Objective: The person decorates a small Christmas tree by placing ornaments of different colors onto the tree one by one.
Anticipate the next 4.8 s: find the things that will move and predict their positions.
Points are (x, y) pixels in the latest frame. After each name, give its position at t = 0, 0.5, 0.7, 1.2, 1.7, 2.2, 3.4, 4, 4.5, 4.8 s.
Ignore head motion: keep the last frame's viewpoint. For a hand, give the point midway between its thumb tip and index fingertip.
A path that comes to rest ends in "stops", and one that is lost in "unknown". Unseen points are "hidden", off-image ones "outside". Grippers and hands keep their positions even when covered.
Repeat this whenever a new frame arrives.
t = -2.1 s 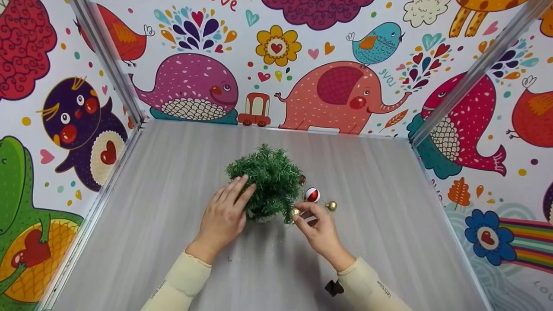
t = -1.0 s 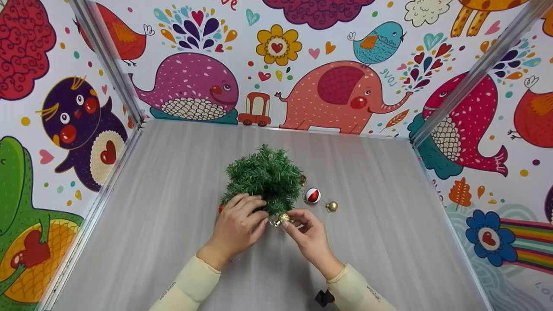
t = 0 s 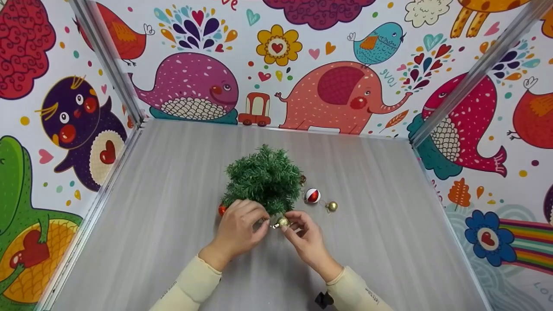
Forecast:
left hand: (268, 223) (269, 223) (270, 222) (269, 220) (272, 211) (272, 208) (268, 216) (269, 214) (268, 210) (262, 204)
right hand: (284, 226) (279, 229) (275, 228) (278, 223) (286, 215) (287, 211) (283, 218) (283, 218) (284, 216) (287, 217)

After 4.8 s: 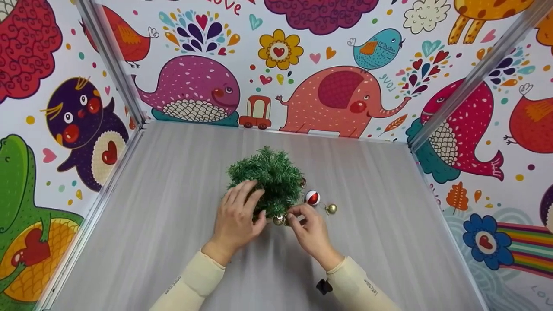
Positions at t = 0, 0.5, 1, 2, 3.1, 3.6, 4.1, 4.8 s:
left hand: (263, 205) (258, 200) (256, 198) (256, 198) (250, 196) (246, 194) (243, 191) (241, 190)
right hand: (288, 218) (301, 223) (308, 222) (334, 210) stops

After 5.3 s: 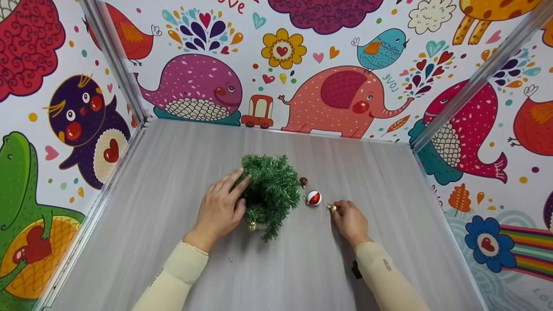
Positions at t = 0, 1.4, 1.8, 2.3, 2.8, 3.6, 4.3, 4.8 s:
small gold ball ornament: (333, 208) (333, 208) (333, 208) (334, 208) (328, 210) (307, 218) (299, 223) (289, 226)
left hand: (247, 191) (249, 199) (248, 198) (249, 198) (249, 199) (255, 201) (264, 215) (275, 230)
right hand: (334, 212) (334, 212) (334, 212) (335, 212) (328, 214) (308, 222) (299, 228) (291, 231)

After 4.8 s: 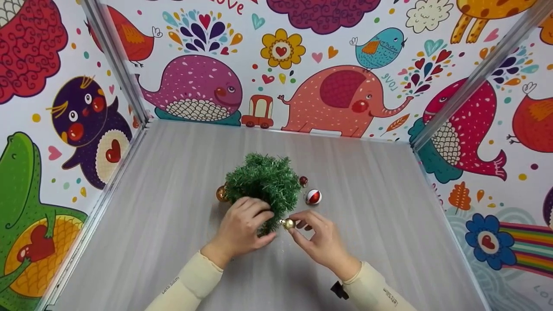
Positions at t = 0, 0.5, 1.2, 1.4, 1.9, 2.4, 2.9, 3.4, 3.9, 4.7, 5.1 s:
small gold ball ornament: (289, 224) (287, 226) (285, 227) (285, 227) (287, 230) (268, 228) (271, 228) (273, 228) (276, 228) stops
right hand: (290, 228) (288, 230) (286, 232) (287, 232) (288, 234) (282, 234) (278, 233) (277, 232) (282, 226) (285, 220) (285, 220)

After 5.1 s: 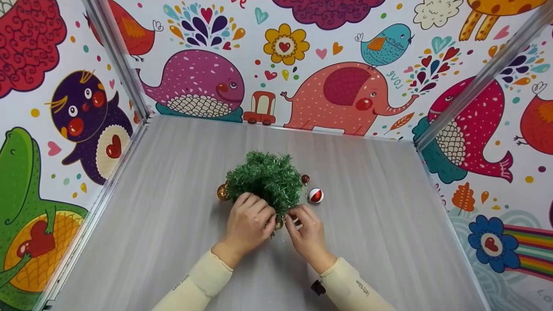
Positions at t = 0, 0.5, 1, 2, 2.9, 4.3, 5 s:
left hand: (272, 217) (270, 218) (271, 218) (284, 211) (285, 211) (264, 211) (260, 210)
right hand: (286, 219) (284, 224) (285, 223) (319, 216) (317, 199) stops

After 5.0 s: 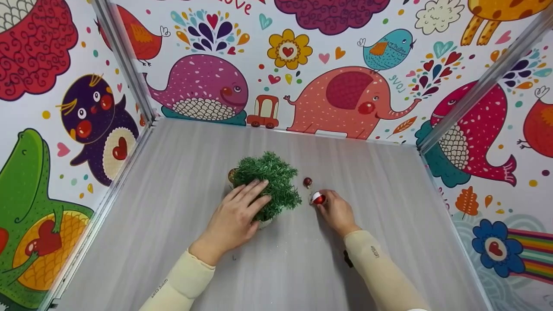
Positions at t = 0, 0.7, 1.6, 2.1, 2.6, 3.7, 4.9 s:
red and white ball ornament: (318, 199) (318, 198) (320, 200) (315, 203) (310, 209) (286, 217) (279, 226)
right hand: (319, 203) (319, 203) (319, 204) (314, 208) (310, 214) (288, 222) (281, 230)

